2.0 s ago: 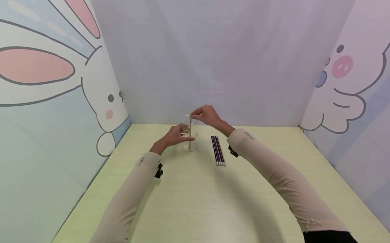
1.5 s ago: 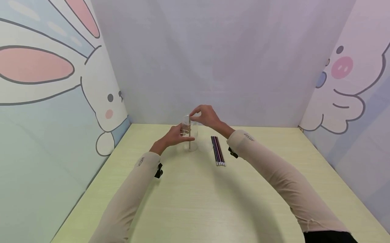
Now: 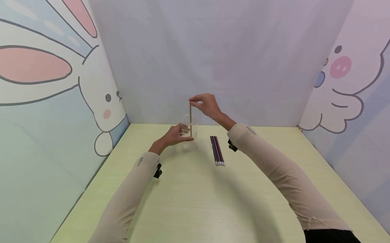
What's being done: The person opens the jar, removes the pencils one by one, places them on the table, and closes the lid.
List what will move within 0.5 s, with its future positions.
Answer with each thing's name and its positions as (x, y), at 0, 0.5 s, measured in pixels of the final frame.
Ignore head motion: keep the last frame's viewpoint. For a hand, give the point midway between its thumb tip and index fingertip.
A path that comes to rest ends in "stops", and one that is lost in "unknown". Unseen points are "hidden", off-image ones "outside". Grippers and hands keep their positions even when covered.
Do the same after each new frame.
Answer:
right hand: (189, 102) (193, 93)

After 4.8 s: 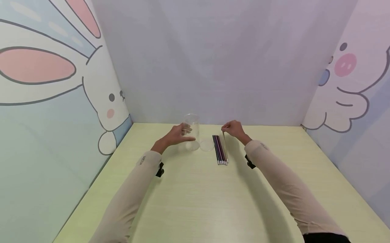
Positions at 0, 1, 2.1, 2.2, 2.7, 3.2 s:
right hand: (223, 128) (220, 136) (213, 134) (209, 137) (204, 147) (204, 139)

